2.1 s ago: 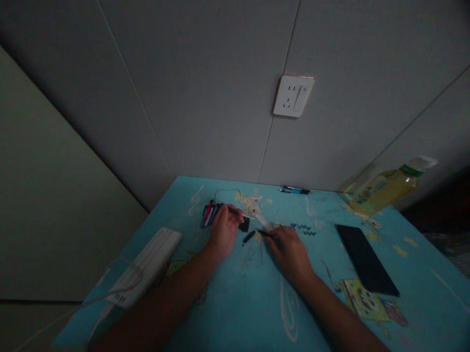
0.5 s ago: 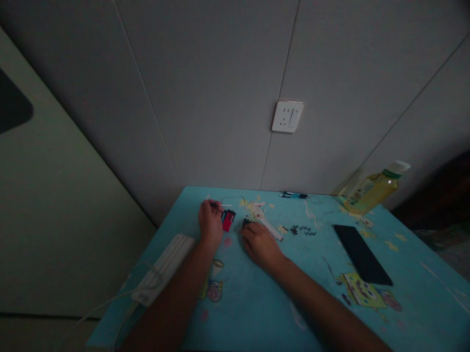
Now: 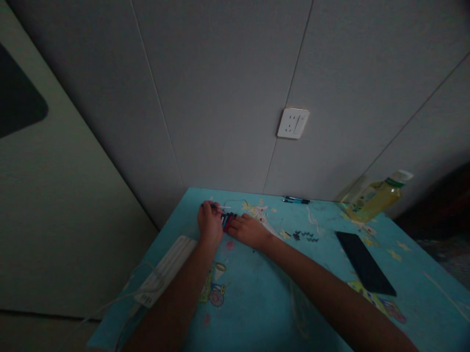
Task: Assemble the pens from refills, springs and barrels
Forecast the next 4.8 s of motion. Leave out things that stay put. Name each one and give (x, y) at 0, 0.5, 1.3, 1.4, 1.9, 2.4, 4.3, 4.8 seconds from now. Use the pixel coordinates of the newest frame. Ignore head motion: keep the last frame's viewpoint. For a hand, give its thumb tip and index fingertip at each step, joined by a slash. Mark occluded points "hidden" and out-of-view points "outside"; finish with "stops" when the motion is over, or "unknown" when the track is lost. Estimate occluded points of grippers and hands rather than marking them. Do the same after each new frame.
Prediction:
black pen grip with white refill: (217, 207) (217, 209) (238, 222) (240, 223) (254, 231) (248, 225) hidden hidden
red pen barrel: (230, 226) (231, 240) (268, 218) (269, 211) (261, 222) (264, 227) hidden hidden
left hand: (207, 201)/(212, 204) (211, 202)/(216, 206) (230, 207)/(235, 213) (235, 209)/(239, 216) (250, 218)/(253, 226) (258, 221)/(258, 225) (258, 285)/(257, 251) unknown
right hand: (232, 233)/(231, 233) (241, 234)/(235, 230) (273, 216)/(270, 213) (275, 212)/(272, 209) (268, 222)/(269, 222) (270, 235)/(266, 229) unknown

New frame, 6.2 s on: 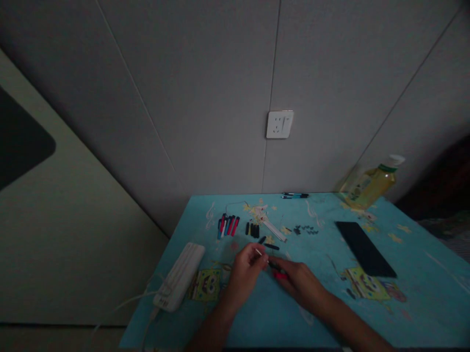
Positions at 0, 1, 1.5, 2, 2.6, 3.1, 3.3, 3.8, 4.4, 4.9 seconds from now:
black pen grip with white refill: (271, 264) (300, 256) (296, 249) (292, 246) (267, 230) (250, 221) (251, 221) (253, 225) (261, 234) (263, 243)
red pen barrel: (281, 276) (302, 269) (297, 259) (302, 257) (279, 239) (287, 229) (282, 231) (288, 234) (285, 236) (274, 243)
left hand: (266, 256)/(266, 252) (210, 272)/(211, 261) unknown
right hand: (276, 277)/(266, 261) (302, 268)/(299, 257) (299, 257)/(296, 248) (294, 253)/(288, 245) (270, 238)/(265, 235) (290, 230)/(283, 225) (284, 235)/(278, 230) (291, 230)/(285, 226) (284, 238)/(280, 235) (278, 245)/(271, 237)

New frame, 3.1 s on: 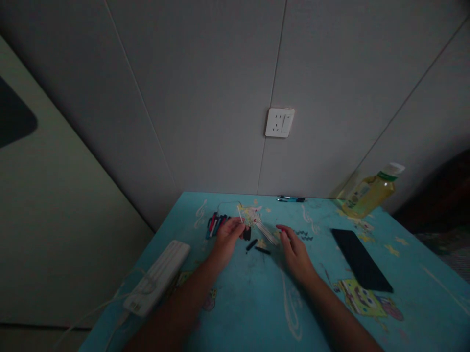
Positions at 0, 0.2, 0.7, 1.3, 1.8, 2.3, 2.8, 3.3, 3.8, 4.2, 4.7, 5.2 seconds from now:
black pen grip with white refill: (242, 220) (243, 220) (245, 224) (253, 235) (253, 245) (254, 247) (254, 251) (253, 246) (252, 230) (249, 229) (251, 234) (253, 238)
red pen barrel: (281, 232) (275, 233) (281, 236) (277, 238) (266, 245) (273, 245) (272, 248) (265, 246) (263, 241) (258, 241) (262, 244) (270, 247)
left hand: (244, 223)/(244, 219) (244, 223)/(245, 219) (246, 225)/(247, 225) (250, 237)/(256, 235) (256, 250)/(263, 238) (260, 254)/(264, 244) (262, 257)/(265, 250) (259, 251)/(263, 244) (251, 230)/(251, 228) (248, 227)/(252, 226) (253, 232)/(255, 235) (258, 240)/(257, 238)
right hand: (284, 233)/(277, 227) (277, 237)/(271, 232) (285, 232)/(278, 228) (276, 240)/(272, 237) (270, 248)/(263, 239) (274, 249)/(272, 230) (272, 251)/(269, 236) (274, 242)/(270, 248) (267, 247)/(264, 255) (264, 247)/(258, 258) (273, 236)/(262, 247) (302, 227)/(280, 233)

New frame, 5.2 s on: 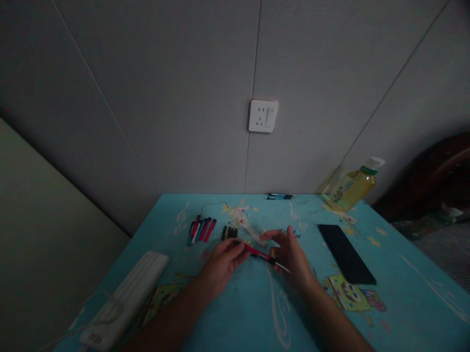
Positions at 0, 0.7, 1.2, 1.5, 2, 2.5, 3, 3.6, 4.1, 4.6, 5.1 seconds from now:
black pen grip with white refill: (238, 242) (249, 247) (238, 241) (235, 235) (237, 238) (229, 229) (239, 228) (253, 244) (254, 243) (252, 245) (241, 248)
red pen barrel: (256, 252) (266, 238) (260, 237) (255, 238) (257, 244) (245, 240) (236, 248) (242, 248) (241, 247) (239, 248) (227, 237)
left hand: (243, 245)/(243, 242) (249, 251)/(247, 246) (242, 243)/(242, 237) (234, 237)/(235, 232) (237, 239)/(238, 232) (234, 234)/(238, 233) (237, 238)/(243, 239) (244, 242)/(245, 251) (244, 242)/(245, 248) (238, 238)/(243, 241) (228, 234)/(215, 227)
right hand: (289, 228)/(266, 236) (272, 237)/(272, 224) (272, 237)/(274, 225) (264, 241)/(262, 237) (268, 238)/(267, 260) (255, 248)/(255, 257) (277, 234)/(276, 235) (282, 229)/(281, 229) (268, 239)/(265, 236) (262, 245)/(261, 243) (249, 254)/(248, 250)

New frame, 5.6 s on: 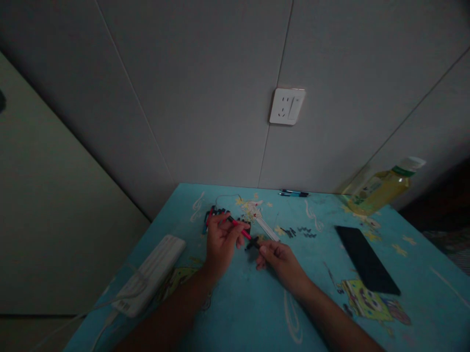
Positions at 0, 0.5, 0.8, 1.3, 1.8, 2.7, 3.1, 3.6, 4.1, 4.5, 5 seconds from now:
black pen grip with white refill: (254, 243) (256, 241) (261, 243) (267, 238) (272, 239) (274, 232) (274, 232) (282, 235) (275, 238) (262, 253) (273, 234)
red pen barrel: (241, 230) (242, 229) (245, 230) (251, 231) (254, 233) (254, 228) (255, 229) (262, 228) (257, 234) (250, 239) (253, 228)
left hand: (240, 226)/(228, 218) (237, 222)/(226, 216) (238, 225)/(227, 217) (246, 227)/(235, 221) (247, 229)/(245, 220) (247, 228)/(244, 224) (248, 227)/(243, 226) (251, 228)/(248, 220) (246, 225)/(247, 230) (240, 229)/(237, 221) (241, 226)/(236, 222)
right hand: (261, 247)/(258, 254) (261, 249)/(256, 258) (268, 242)/(257, 264) (275, 235)/(267, 251) (280, 234)/(272, 260) (278, 237)/(273, 236) (279, 235)/(273, 240) (282, 233)/(275, 249) (280, 235)/(278, 252) (261, 256)/(256, 268) (278, 239)/(273, 241)

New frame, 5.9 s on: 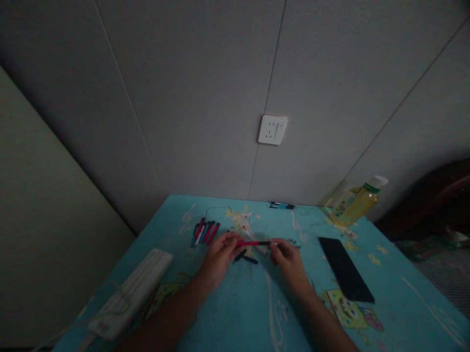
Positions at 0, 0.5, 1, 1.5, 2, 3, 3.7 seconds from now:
black pen grip with white refill: (264, 243) (256, 268) (285, 226) (291, 215) stops
red pen barrel: (248, 243) (242, 257) (273, 218) (279, 211) stops
small dark pen tip: (272, 243) (264, 276) (292, 230) (294, 224) (295, 217) stops
left hand: (237, 239)/(238, 236) (235, 250)/(239, 242) (229, 237)/(229, 224) (226, 234)/(229, 224) (232, 243)/(239, 238) (248, 257)/(252, 251) (247, 257)/(248, 253)
right hand: (272, 244)/(269, 244) (249, 269)/(244, 266) (287, 230)/(282, 226) (297, 218)/(293, 214) (246, 259)/(242, 256) (251, 259)/(246, 254) (264, 250)/(260, 249)

